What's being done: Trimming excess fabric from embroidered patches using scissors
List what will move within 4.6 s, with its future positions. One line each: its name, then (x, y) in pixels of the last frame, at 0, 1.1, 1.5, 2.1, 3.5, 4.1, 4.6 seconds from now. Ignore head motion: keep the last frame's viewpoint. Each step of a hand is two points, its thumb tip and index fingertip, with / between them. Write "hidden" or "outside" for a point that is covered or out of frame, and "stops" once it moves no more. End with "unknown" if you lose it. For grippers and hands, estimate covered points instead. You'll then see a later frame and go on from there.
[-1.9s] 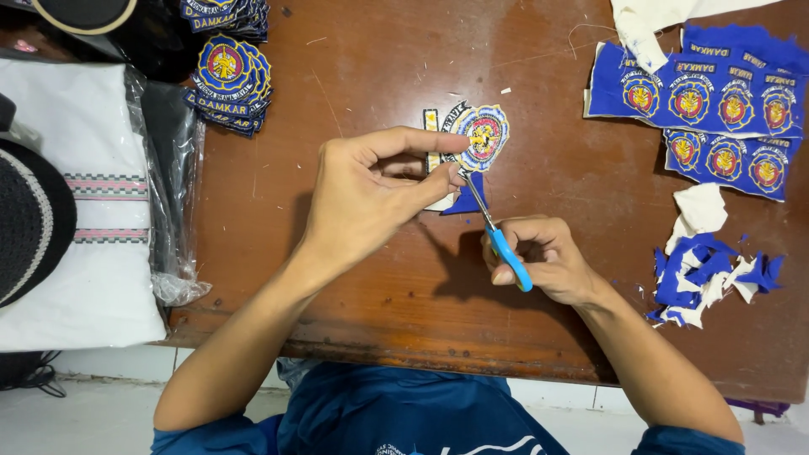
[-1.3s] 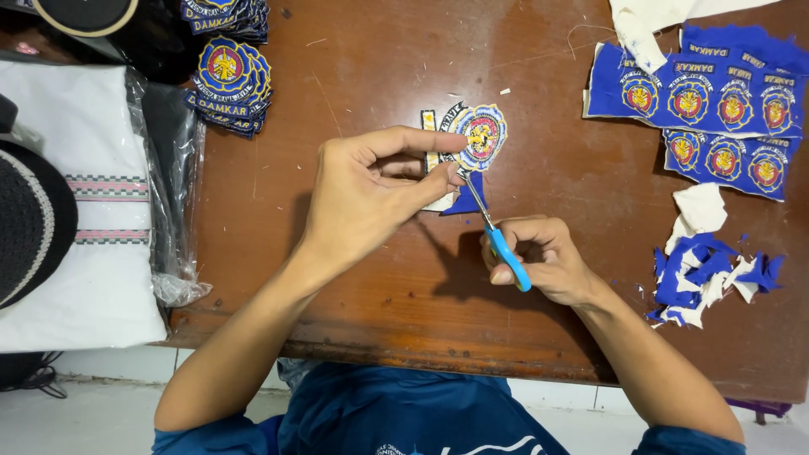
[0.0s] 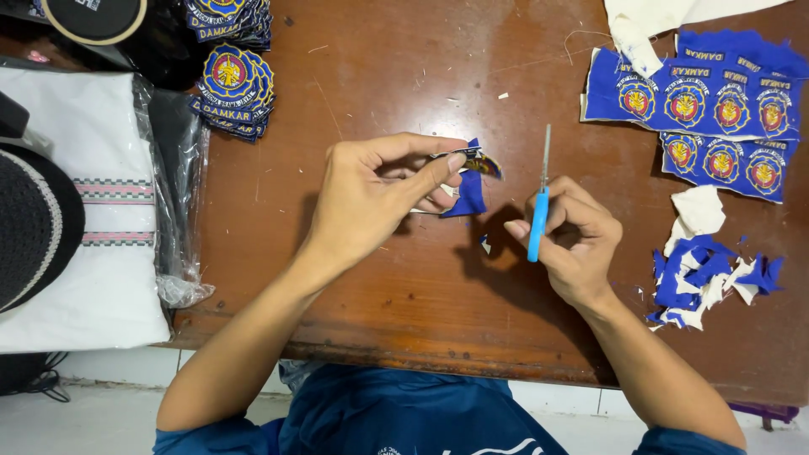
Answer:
blue-handled scissors: (541, 202) (533, 198) (532, 199) (529, 200) (509, 236) stops
embroidered DAMKAR patch: (470, 161) (481, 222) (485, 223) (476, 196) (462, 199) stops
left hand: (457, 165)/(464, 147) (452, 182)/(441, 185) (491, 220)/(487, 190) (478, 185)/(474, 166) (467, 178)/(474, 170) (468, 179)/(471, 170) (467, 176)/(469, 164)
right hand: (508, 223)/(549, 244) (507, 220)/(545, 234) (506, 221)/(545, 235) (498, 232)/(530, 231) (499, 274)/(515, 261) stops

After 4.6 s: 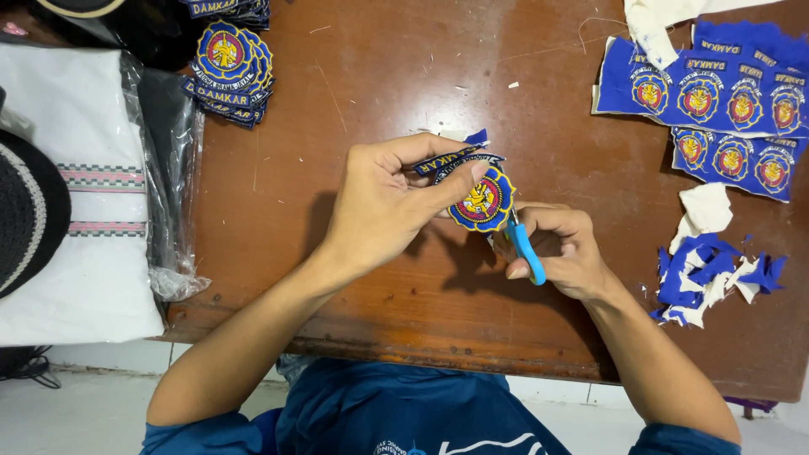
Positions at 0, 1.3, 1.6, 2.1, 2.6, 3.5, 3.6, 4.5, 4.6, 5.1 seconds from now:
blue-handled scissors: (520, 234) (515, 232) (516, 232) (514, 228) (526, 230) (530, 236) (529, 236) (515, 228) (514, 224) (508, 220)
embroidered DAMKAR patch: (474, 192) (470, 192) (469, 192) (467, 191) (463, 190) (473, 130) (475, 132) (473, 133) (470, 133) (466, 140)
left hand: (482, 170)/(483, 157) (478, 171)/(483, 156) (479, 170)/(483, 157) (479, 170)/(483, 160) (477, 169)/(482, 155) (436, 173)/(482, 165) (432, 177)/(482, 172) (466, 171)/(488, 150) (467, 172)/(486, 148) (466, 178)/(487, 153)
right hand: (508, 274)/(526, 262) (504, 272)/(524, 264) (506, 274)/(525, 263) (503, 269)/(526, 263) (521, 274)/(539, 263) (533, 281)/(543, 270) (529, 281)/(541, 270) (496, 264)/(545, 248) (496, 255)/(544, 246) (492, 242)/(544, 236)

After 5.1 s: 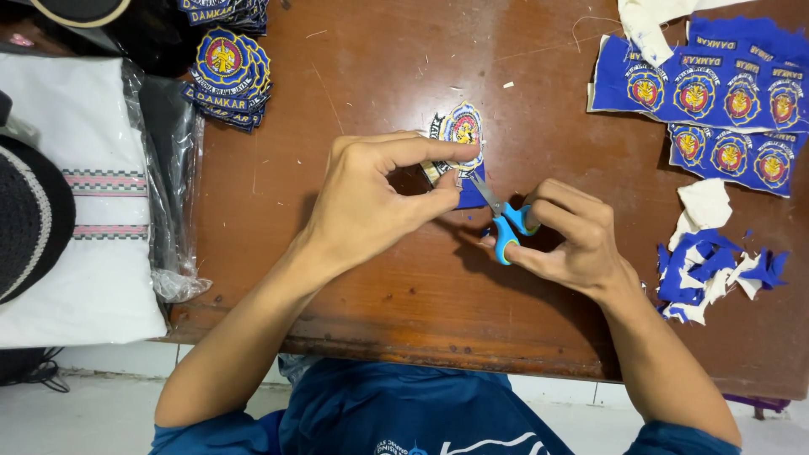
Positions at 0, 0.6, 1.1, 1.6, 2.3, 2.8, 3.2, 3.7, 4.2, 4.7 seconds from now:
blue-handled scissors: (502, 219) (499, 217) (500, 214) (508, 213) (516, 203) (554, 176) (534, 184) (509, 215) (501, 222) (503, 219)
embroidered DAMKAR patch: (455, 139) (449, 143) (446, 147) (444, 144) (451, 132) (458, 154) (453, 181) (445, 167) (464, 193) (465, 186)
left hand: (456, 177)/(476, 151) (453, 178)/(473, 152) (446, 183)/(465, 156) (444, 174)/(463, 152) (449, 168)/(471, 140) (433, 176)/(478, 137) (458, 151)/(461, 169) (448, 133)/(460, 139) (480, 176)/(484, 171) (476, 167)/(486, 163)
right hand: (486, 241)/(537, 234) (493, 234)/(536, 232) (498, 228)/(537, 229) (492, 232)/(544, 229) (497, 234)/(537, 227) (520, 212)/(549, 204) (507, 226)/(525, 221) (503, 264)/(515, 248) (493, 260)/(504, 246) (493, 259)/(504, 247)

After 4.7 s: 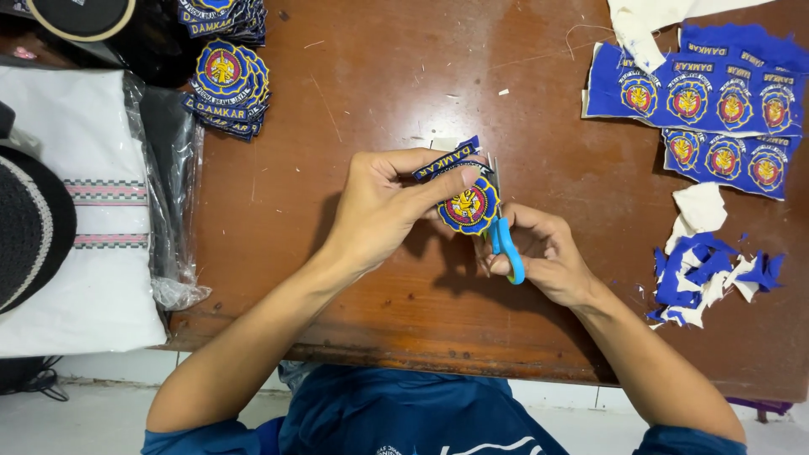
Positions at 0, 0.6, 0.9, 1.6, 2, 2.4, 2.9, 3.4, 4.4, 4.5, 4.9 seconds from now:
blue-handled scissors: (501, 225) (502, 224) (501, 224) (500, 229) (497, 232) (496, 231) (497, 232) (500, 230) (496, 251) stops
embroidered DAMKAR patch: (463, 193) (462, 193) (462, 193) (448, 184) (443, 184) (441, 184) (441, 183) (440, 181) (419, 199) (419, 203) (417, 214)
left hand: (473, 175)/(483, 170) (475, 176)/(484, 169) (473, 176)/(483, 172) (467, 172)/(473, 149) (462, 172)/(465, 152) (461, 170)/(463, 153) (463, 171)/(465, 151) (459, 166)/(463, 147) (444, 200)/(402, 217) (444, 204)/(417, 219) (434, 219)/(416, 228)
right hand: (492, 264)/(502, 253) (493, 262)/(502, 257) (492, 262)/(505, 255) (493, 271)/(507, 262) (489, 272)/(507, 263) (488, 272)/(511, 262) (489, 274)/(508, 265) (495, 272)/(507, 264) (494, 297)/(529, 273) (491, 296)/(527, 273) (497, 275)/(527, 265)

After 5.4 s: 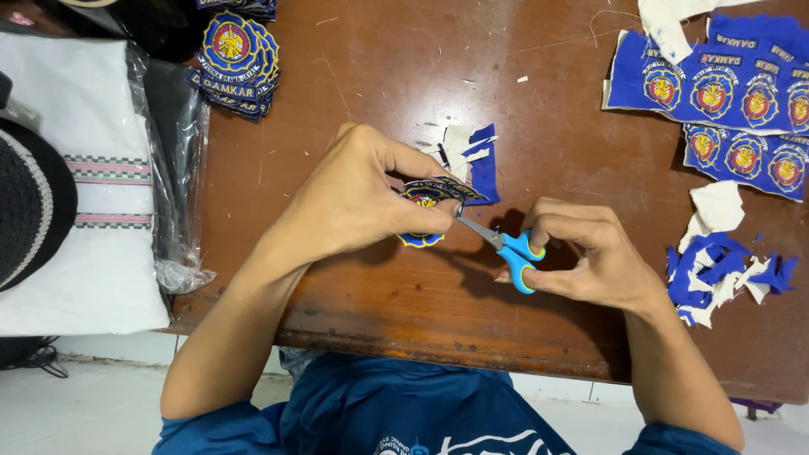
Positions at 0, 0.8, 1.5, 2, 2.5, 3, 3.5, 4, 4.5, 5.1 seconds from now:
blue-handled scissors: (507, 248) (505, 245) (504, 242) (505, 241) (509, 234) stops
embroidered DAMKAR patch: (430, 209) (427, 204) (426, 202) (426, 201) (431, 191) (450, 180) (456, 183) stops
left hand: (445, 212)/(445, 218) (448, 206)/(416, 216) (446, 205)/(405, 213) (444, 206)/(419, 213) (463, 189)/(424, 206) (475, 176)/(478, 152) (481, 174)/(481, 161) (483, 175)/(484, 158) (486, 173)/(487, 159) (485, 179)/(489, 164)
right hand: (507, 269)/(542, 259) (510, 264)/(544, 252) (511, 265)/(544, 253) (510, 266)/(547, 255) (509, 263)/(546, 254) (510, 285)/(526, 269) (507, 281)/(528, 267) stops

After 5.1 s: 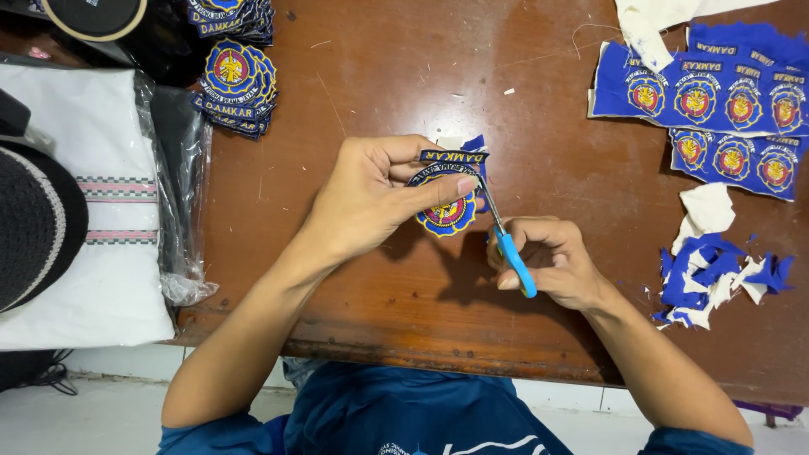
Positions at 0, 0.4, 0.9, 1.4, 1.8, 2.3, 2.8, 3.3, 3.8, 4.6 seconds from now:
left hand: (470, 186)/(475, 171) (467, 183)/(472, 169) (463, 183)/(473, 153) (469, 189)/(466, 171) (470, 189)/(469, 169) (468, 191)/(466, 170) (468, 191)/(468, 168) (467, 190)/(468, 167) (469, 193)/(470, 170) (469, 196)/(469, 175)

